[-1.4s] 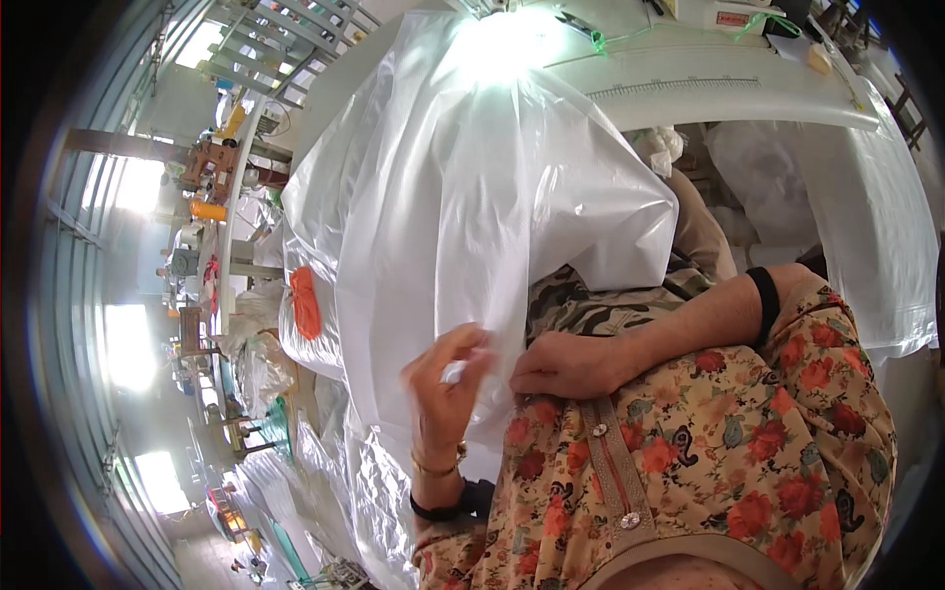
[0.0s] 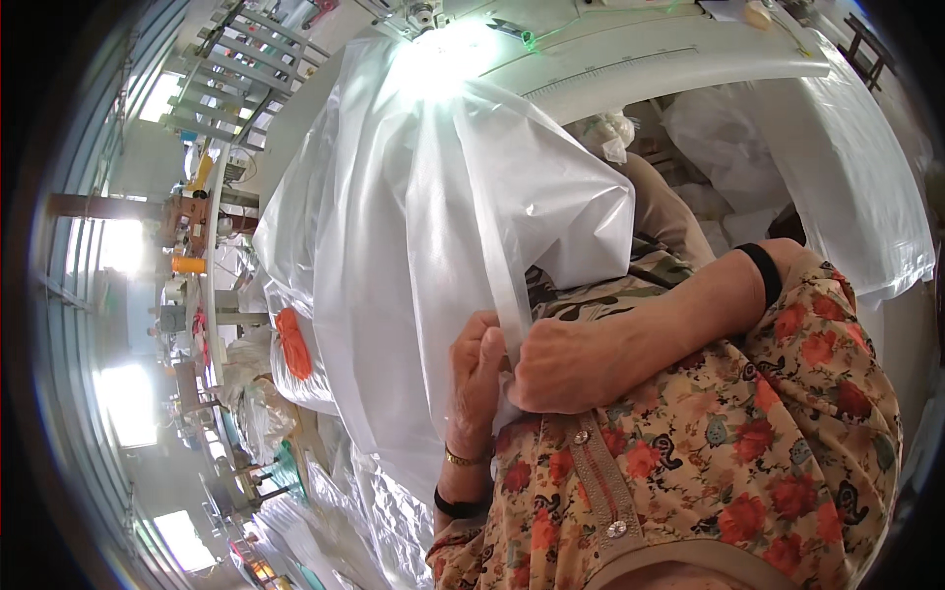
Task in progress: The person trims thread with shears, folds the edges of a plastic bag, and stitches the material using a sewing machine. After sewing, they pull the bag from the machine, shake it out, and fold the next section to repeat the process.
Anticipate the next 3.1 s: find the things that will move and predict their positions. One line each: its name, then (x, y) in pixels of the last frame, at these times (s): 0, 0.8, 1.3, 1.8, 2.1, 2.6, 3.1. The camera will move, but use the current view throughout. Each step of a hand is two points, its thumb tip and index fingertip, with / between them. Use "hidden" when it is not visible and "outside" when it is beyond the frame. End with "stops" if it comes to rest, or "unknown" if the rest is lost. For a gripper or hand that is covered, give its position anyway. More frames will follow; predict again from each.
translucent white plastic bag: (436, 236) (420, 238) (423, 242) (405, 253) (399, 277) (400, 273) (359, 196)
left hand: (508, 333)/(513, 329) (442, 320)/(443, 328) (492, 315)/(487, 327) (499, 322)/(492, 334) (532, 323)/(526, 330) (504, 328)/(508, 339) (410, 316)/(409, 319)
right hand: (552, 395)/(553, 382) (621, 179)/(618, 187) (634, 209)/(618, 205) (580, 315)/(596, 301) (555, 363)/(563, 351) (547, 402)/(549, 382) (342, 291)/(328, 275)

